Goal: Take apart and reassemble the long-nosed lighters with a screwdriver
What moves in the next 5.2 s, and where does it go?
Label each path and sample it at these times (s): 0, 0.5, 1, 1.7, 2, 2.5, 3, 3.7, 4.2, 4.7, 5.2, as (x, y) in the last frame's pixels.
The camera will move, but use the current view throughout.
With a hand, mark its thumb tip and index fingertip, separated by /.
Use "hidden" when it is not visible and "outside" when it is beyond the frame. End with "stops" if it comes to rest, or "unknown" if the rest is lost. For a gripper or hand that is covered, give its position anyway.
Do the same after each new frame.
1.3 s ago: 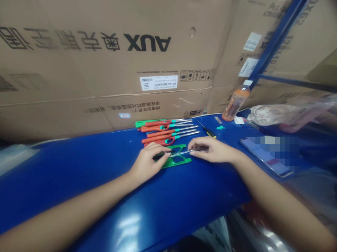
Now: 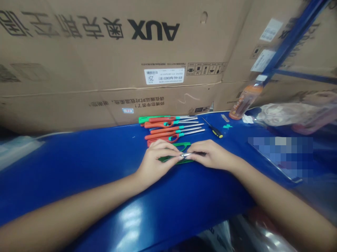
metal lighter nozzle tube with teal tip: (196, 154) (203, 143) (202, 150) (200, 155) (199, 153) (198, 154) (195, 154) (221, 151) (221, 151) (209, 153) (199, 156)
dark lighter fuel tank: (166, 158) (161, 152) (159, 155) hidden hidden hidden (161, 156) (168, 159) hidden hidden hidden
left hand: (183, 157)/(184, 157) (173, 155)/(178, 147) (171, 155)/(177, 152) (170, 159)/(179, 158) (169, 158)/(178, 157) (170, 159)/(180, 156) (171, 157)/(177, 154) (169, 163)/(178, 153) (170, 168)/(177, 159) (169, 170)/(175, 158) (163, 171)/(174, 159)
right hand: (187, 158)/(188, 160) (198, 144)/(199, 148) (200, 152)/(198, 152) (200, 155)/(196, 156) (201, 153)/(196, 154) (202, 153)/(203, 158) (205, 155)/(204, 160) (177, 157)/(176, 155) (183, 158)/(175, 160) (189, 154)/(179, 154) (187, 160)/(189, 160)

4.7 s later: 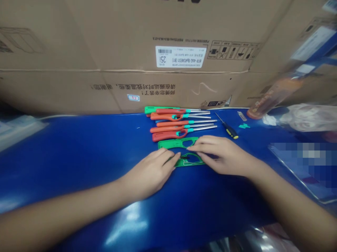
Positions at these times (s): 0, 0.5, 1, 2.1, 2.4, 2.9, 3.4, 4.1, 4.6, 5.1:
green lighter casing half, open side: (184, 160) (183, 160) (180, 160) (180, 159) (182, 159) (182, 163) (183, 161) (181, 161) (179, 160) (175, 164)
metal lighter nozzle tube with teal tip: (223, 158) (209, 158) (205, 161) (217, 158) stops
teal plastic trigger: (244, 126) (244, 126) (244, 126) (244, 126) (239, 127) (227, 128) (213, 130) (204, 142) (187, 158) (183, 161)
left hand: (174, 169)/(182, 157) (168, 170)/(180, 157) (167, 169)/(185, 165) (167, 168)/(186, 166) (168, 167)/(186, 164) (168, 172)/(191, 173) (175, 176)/(189, 170) (173, 166)/(180, 158) stops
right hand: (200, 156)/(187, 153) (197, 162)/(198, 163) (201, 165)/(198, 166) (201, 149)/(199, 152) (241, 120)/(238, 118) (233, 124)/(243, 125) (209, 133)/(212, 130) (207, 145)/(210, 147) (195, 158)/(194, 162) (191, 163)/(189, 165)

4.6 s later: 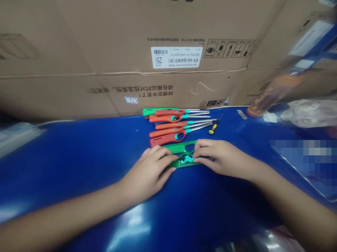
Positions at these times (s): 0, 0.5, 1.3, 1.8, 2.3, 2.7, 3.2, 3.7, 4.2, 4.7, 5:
green lighter casing half, open side: (180, 162) (176, 166) (176, 167) (178, 167) (179, 165) (181, 165) (185, 166) (184, 167) (184, 167) (179, 174) (179, 174)
teal plastic trigger: (188, 160) (184, 163) (183, 163) (184, 164) (186, 166) stops
small flat metal lever: (242, 114) (242, 114) (242, 114) (242, 114) (242, 114) (242, 114) (242, 116) (243, 119) (239, 122) (191, 128) (171, 144)
left hand: (175, 168)/(180, 161) (174, 170)/(180, 163) (174, 172)/(179, 165) (174, 172)/(183, 160) (171, 175)/(187, 165) (173, 172)/(187, 165) (172, 172)/(187, 165) (173, 173)/(188, 165) (173, 172)/(188, 166) (178, 155)/(183, 139) (178, 150)/(181, 144)
right hand: (196, 160)/(195, 163) (192, 164)/(190, 167) (193, 164)/(193, 169) (194, 166)/(195, 170) (193, 165)/(192, 169) (191, 163)/(193, 163) (236, 121)/(234, 114) (240, 122)/(242, 115) (238, 125)/(240, 121) (193, 138)/(192, 133) (183, 163)/(179, 156)

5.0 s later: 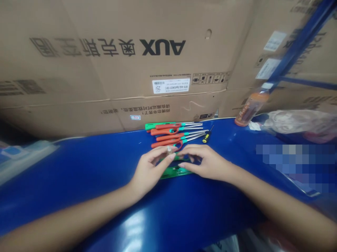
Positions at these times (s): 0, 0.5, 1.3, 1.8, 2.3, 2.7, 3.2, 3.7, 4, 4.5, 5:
small flat metal lever: (170, 150) (171, 161) (172, 167) (174, 169) stops
left hand: (176, 155)/(178, 151) (170, 167)/(173, 162) (169, 170)/(175, 164) (170, 171)/(176, 167) (170, 171)/(176, 166) (170, 171)/(175, 167) (170, 171)/(175, 167) (171, 171)/(176, 166) stops
right hand: (181, 166)/(177, 161) (184, 173)/(184, 174) (178, 167)/(182, 171) (179, 172)/(183, 176) (179, 168)/(182, 173) (179, 169)/(183, 174) (179, 169)/(182, 174) (179, 170)/(181, 174) (179, 169)/(181, 174) (179, 171)/(180, 173) (178, 172)/(180, 174)

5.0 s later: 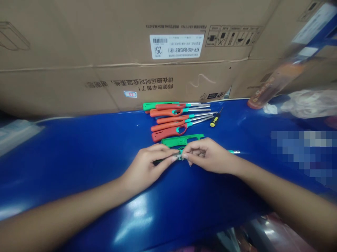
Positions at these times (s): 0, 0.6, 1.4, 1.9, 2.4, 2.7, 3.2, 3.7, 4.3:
small flat metal lever: (180, 155) (178, 152) (179, 152) (179, 152) (179, 154) (174, 156) stops
left hand: (176, 159)/(183, 154) (175, 159)/(180, 152) (175, 159)/(180, 152) (175, 159)/(179, 152) (175, 160)/(180, 153) (169, 163)/(174, 154) (167, 159)/(172, 157) stops
right hand: (182, 159)/(184, 161) (180, 154)/(185, 155) (181, 154)/(187, 161) (182, 153)/(186, 154) (185, 153)/(185, 156) (192, 150)/(188, 149) (191, 167)/(175, 156) (190, 177)/(172, 159) (193, 172)/(174, 158)

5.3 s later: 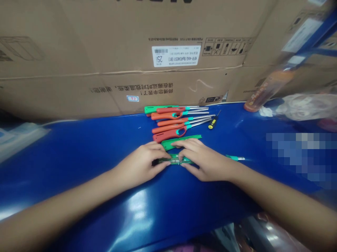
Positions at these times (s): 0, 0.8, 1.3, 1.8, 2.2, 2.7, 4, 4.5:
metal lighter nozzle tube with teal tip: (234, 158) (231, 155) (231, 156) (235, 156) (233, 156) (230, 157) (239, 163) (243, 164)
right hand: (185, 165)/(181, 163) (184, 159)/(182, 160) (185, 160)/(183, 159) (187, 163)/(181, 157) (185, 160)/(178, 155) (180, 157)/(181, 156) (182, 157)/(182, 157) (185, 166)/(181, 162)

